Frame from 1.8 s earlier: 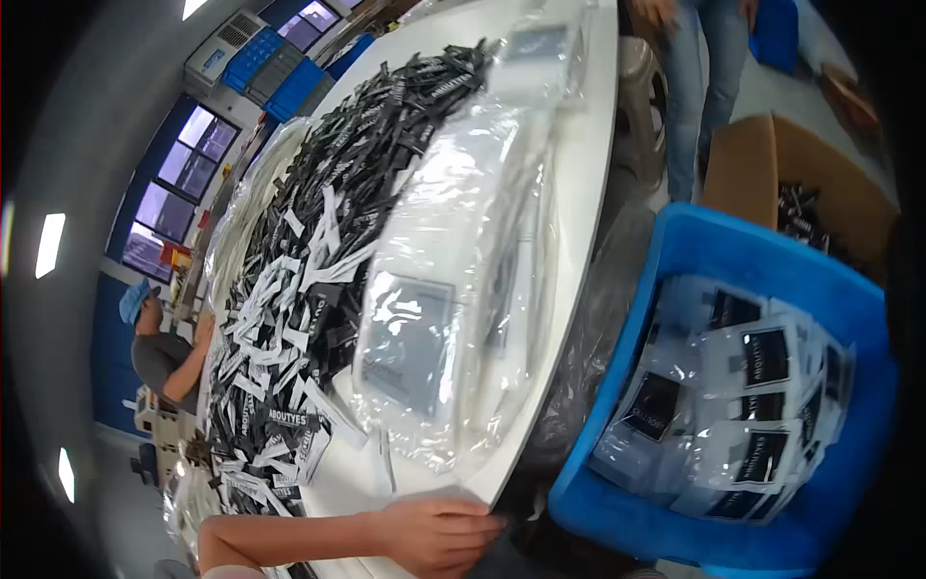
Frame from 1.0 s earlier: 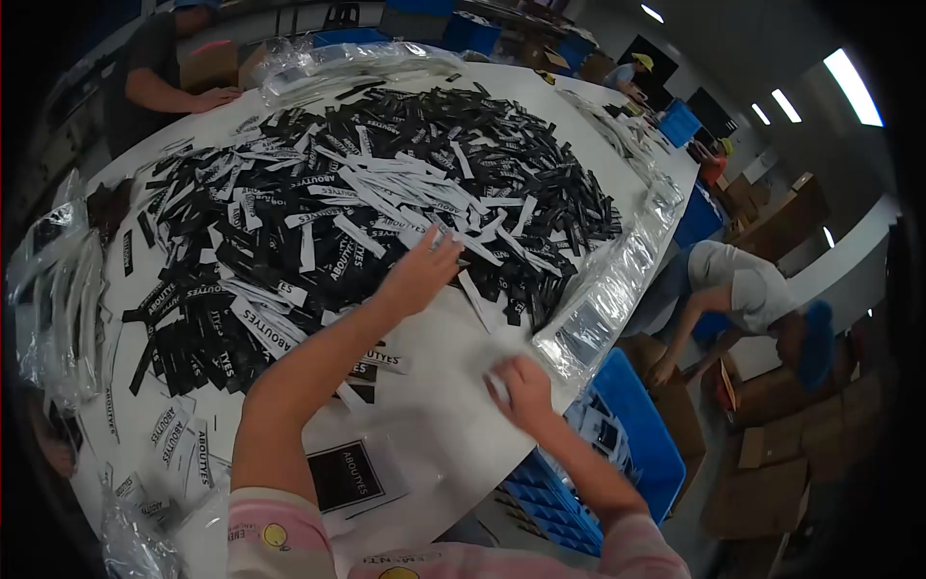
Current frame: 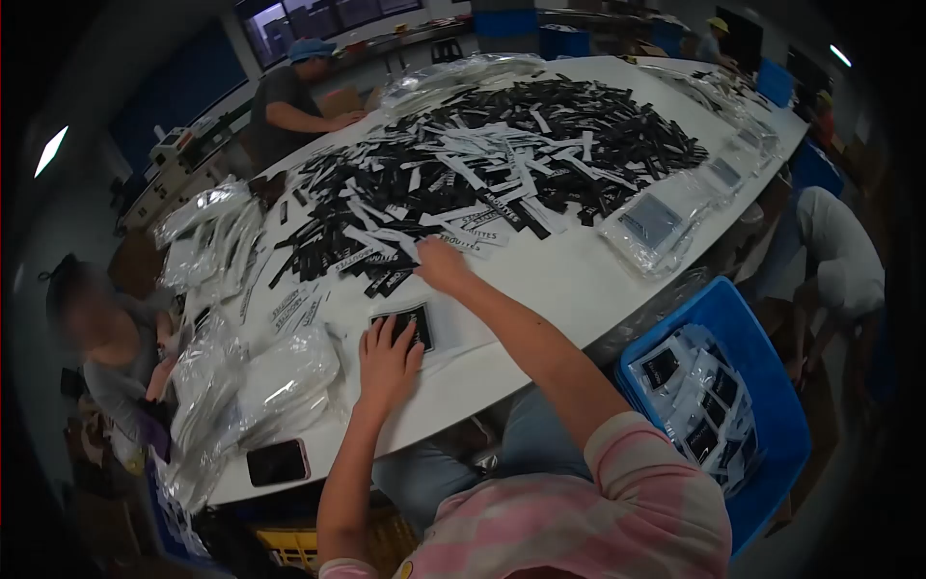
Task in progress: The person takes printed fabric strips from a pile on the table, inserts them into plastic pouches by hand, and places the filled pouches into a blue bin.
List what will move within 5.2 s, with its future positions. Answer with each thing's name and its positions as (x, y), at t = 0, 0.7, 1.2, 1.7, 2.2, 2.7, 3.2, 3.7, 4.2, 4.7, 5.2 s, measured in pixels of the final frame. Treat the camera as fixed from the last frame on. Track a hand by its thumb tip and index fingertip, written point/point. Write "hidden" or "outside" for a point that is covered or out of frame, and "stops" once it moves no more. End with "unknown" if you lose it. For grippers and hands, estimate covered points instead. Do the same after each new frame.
frosted pouch with black label: (412, 327) (412, 327) (412, 327) (412, 327) (391, 335) (390, 320) (365, 324) (386, 309) (403, 320) stops
black and white printed strips: hidden hidden (510, 231) (479, 250) (471, 247) (420, 318) (403, 284) (421, 279) (551, 271) (505, 262) (438, 250)
left hand: (418, 350)/(409, 326) (454, 321)/(420, 299) (453, 317)/(419, 297) (457, 309)/(429, 283) (459, 325)/(425, 298) (415, 320)/(413, 327) (403, 300)/(394, 312) (420, 322)/(389, 253) (428, 340)/(396, 268) (428, 329)/(379, 265) (425, 324)/(380, 268)
right hand: (417, 268)/(420, 253) (519, 230)/(522, 228) (492, 216)/(491, 235) (456, 249)/(472, 269) (455, 249)/(472, 256) (410, 333)/(431, 311) (410, 294)/(415, 286) (408, 289)/(412, 282) (539, 296)/(554, 246) (444, 171)/(457, 150) (430, 240)/(430, 236)

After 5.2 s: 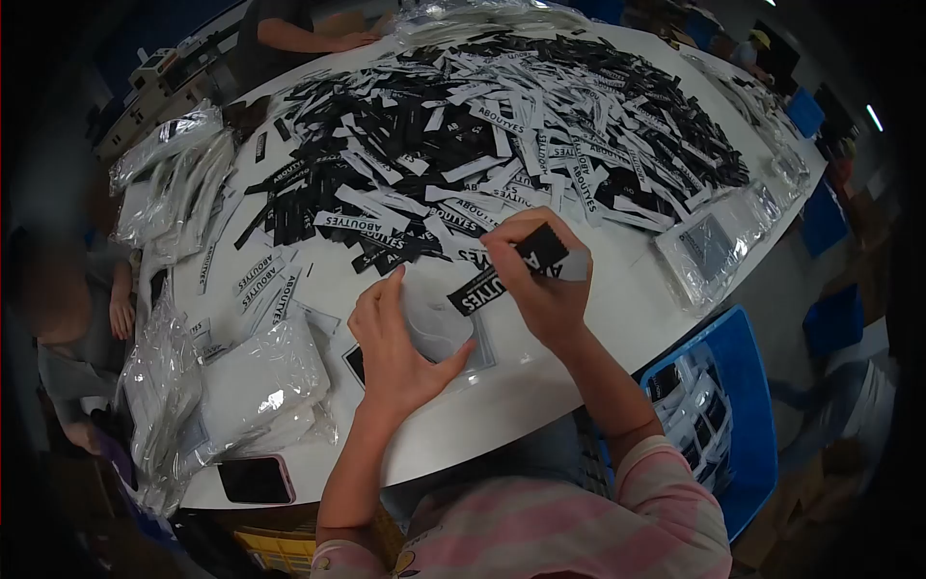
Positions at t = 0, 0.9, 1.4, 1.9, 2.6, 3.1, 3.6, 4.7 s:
frosted pouch with black label: (420, 330) (416, 327) (414, 353) (436, 361) (678, 368) hidden hidden hidden
black and white printed strips: (506, 269) (428, 314) (409, 326) (431, 336) hidden hidden hidden hidden
left hand: (453, 346)/(401, 268) (453, 340)/(378, 271) (371, 294)/(369, 283) (414, 315)/(413, 305) (429, 351)/(442, 346) (440, 372)/(441, 364) (447, 380)/(449, 360) (437, 407)/(435, 383)
right hand: (493, 249)/(497, 244) (429, 328)/(412, 296) (441, 298)/(435, 284) (436, 316)/(433, 310) (722, 312)/(709, 320) (632, 164)/(643, 141) (482, 117)/(495, 111) (471, 183)/(458, 170)

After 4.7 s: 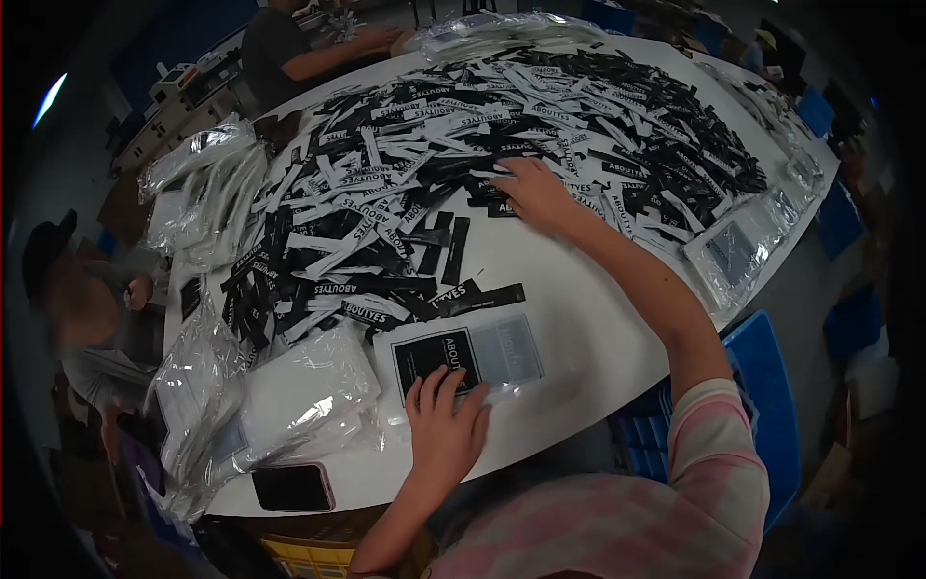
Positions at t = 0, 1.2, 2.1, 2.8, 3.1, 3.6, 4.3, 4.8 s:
frosted pouch with black label: (443, 360) (428, 365) (420, 366) (453, 354) (445, 365) (462, 367) (477, 371) (489, 359)
black and white printed strips: hidden (533, 192) (612, 182) (533, 334) (510, 330) (569, 331) (547, 328) (504, 358)
left hand: (485, 412)/(483, 388) (513, 352)/(478, 330) (496, 341)/(496, 350) (492, 346)/(492, 364) (506, 362)/(498, 369) (519, 391)/(497, 310) (523, 398)/(485, 320) (515, 386)/(462, 313)
right hand: (510, 198)/(497, 185) (522, 223)/(525, 208) (597, 183)/(595, 192) (513, 362)/(515, 346) (513, 351)/(520, 327) (533, 339)/(543, 339) (537, 324)/(575, 273) (507, 382)/(493, 360)

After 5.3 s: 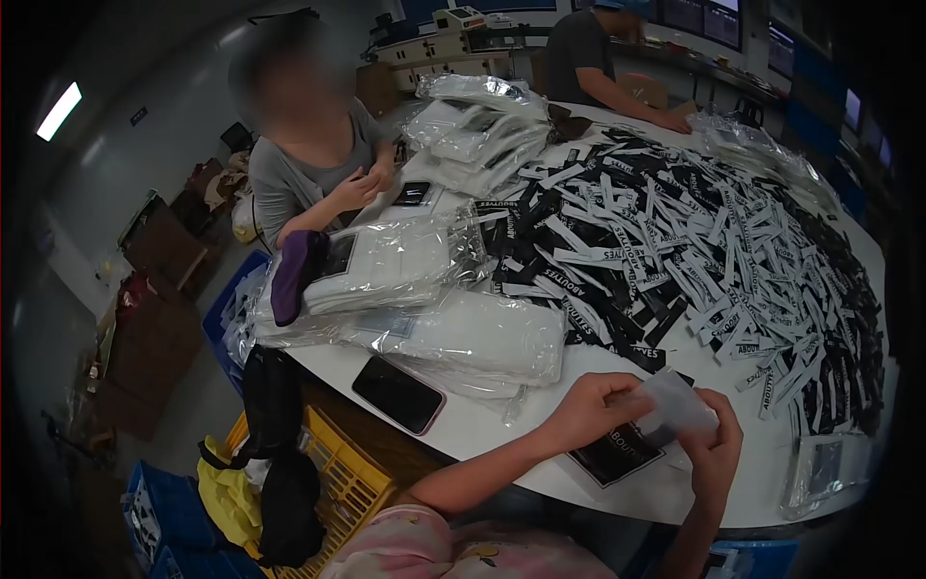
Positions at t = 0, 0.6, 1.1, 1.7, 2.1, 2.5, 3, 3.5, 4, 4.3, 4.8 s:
frosted pouch with black label: (634, 437) (651, 451) (653, 462) (724, 514) (749, 554) hidden hidden hidden hidden hidden hidden
black and white printed strips: hidden hidden hidden hidden hidden hidden (676, 344) (732, 383) (725, 380) (733, 392) (720, 403)
left hand: (648, 412)/(647, 406) (669, 439)/(665, 423) (666, 446)/(670, 433) (688, 446)/(701, 447) (677, 433)/(685, 418) (639, 442)/(647, 423) (676, 467)/(681, 399) (681, 456)/(687, 398) (692, 439)/(687, 378) (711, 417)/(714, 406) (678, 432)/(689, 433)
right hand: (683, 422)/(691, 405) (682, 446)/(690, 438) (685, 447)/(694, 444) (772, 488)/(763, 491) (775, 464)/(787, 448) (685, 366)/(687, 356) (677, 357)/(678, 345) (712, 375)/(715, 373) (710, 379)/(716, 371) (741, 369)/(751, 359) (770, 375)/(721, 364)

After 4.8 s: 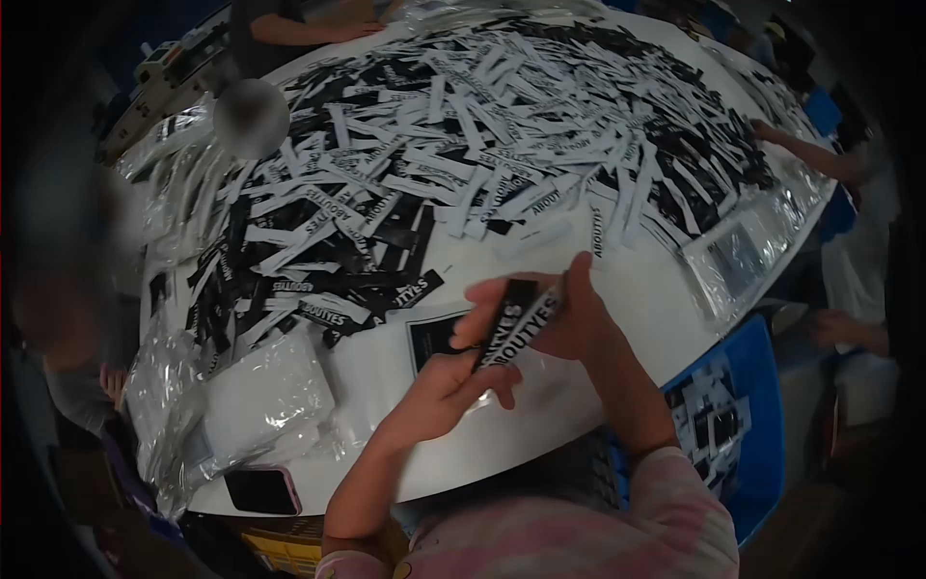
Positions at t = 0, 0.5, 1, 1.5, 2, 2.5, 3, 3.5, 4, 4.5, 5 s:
frosted pouch with black label: (437, 342) (437, 342) (437, 342) (439, 350) (450, 343) (435, 343) (402, 342) (413, 297) (404, 352) (426, 354) (420, 355)
black and white printed strips: (518, 326) (504, 320) (545, 261) (508, 282) (514, 291) (491, 328) (492, 336) (513, 310) (546, 306) (549, 296) (515, 314)
left hand: (495, 377)/(514, 362) (489, 365)/(506, 384) (526, 339)/(489, 291) (529, 352)/(476, 311) (463, 313)/(436, 305) (467, 338)/(459, 349) (470, 339)/(459, 363) (470, 351)/(459, 362) (472, 369)/(409, 277) (483, 371)/(411, 275) (485, 370)/(410, 273)
right hand: (564, 263)/(472, 295) (538, 260)/(495, 280) (518, 262)/(518, 265) (492, 281)/(507, 279) (494, 301)/(506, 285) (478, 351)/(473, 323) (464, 361)/(480, 334) (492, 310)/(508, 301) (561, 267)/(536, 285) (578, 291)/(573, 282) (531, 311)/(521, 297)

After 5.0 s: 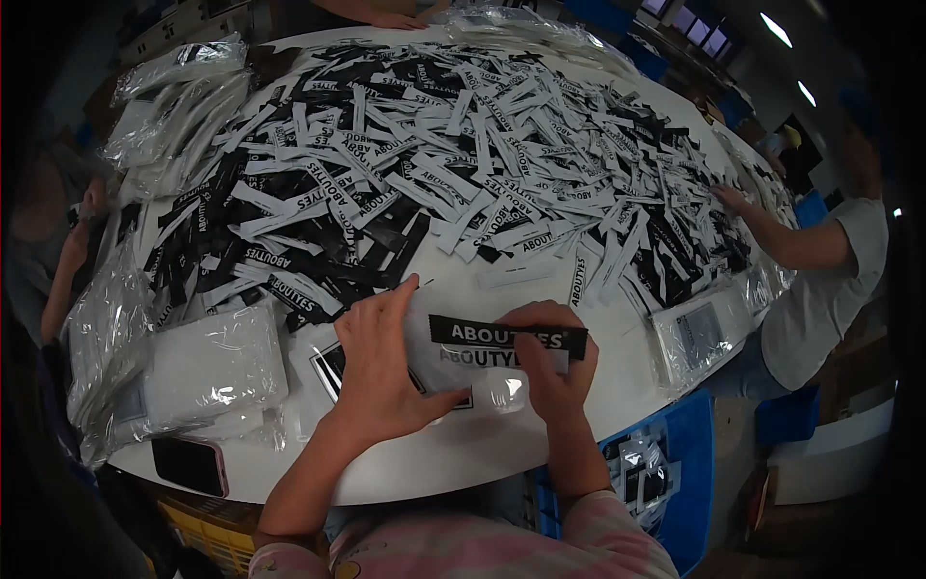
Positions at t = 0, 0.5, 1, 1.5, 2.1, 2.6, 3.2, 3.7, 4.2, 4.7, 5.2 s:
frosted pouch with black label: (391, 362) (388, 363) (386, 371) (392, 369) (397, 397) (424, 410) (440, 405) (448, 395) (451, 412) (475, 400) hidden
black and white printed strips: (503, 343) (508, 339) (478, 353) (439, 361) (419, 371) (444, 389) hidden hidden hidden hidden hidden
left hand: (456, 391)/(410, 279) (455, 383)/(398, 272) (459, 398)/(430, 289) (462, 395)/(420, 288) (399, 328)/(401, 320) (427, 347)/(427, 343) (440, 362)/(439, 349) (429, 352)/(433, 343) (447, 366)/(447, 358) (428, 357)/(445, 361) (398, 354)/(413, 345)
right hand: (519, 344)/(513, 328) (529, 342)/(529, 325) (484, 346)/(477, 334) (447, 363)/(444, 341) (445, 370)/(437, 343) (455, 360)/(455, 355) (458, 365)/(452, 353) (474, 348)/(468, 342) (463, 361)/(464, 359) (506, 346)/(496, 348) (673, 395)/(676, 376)

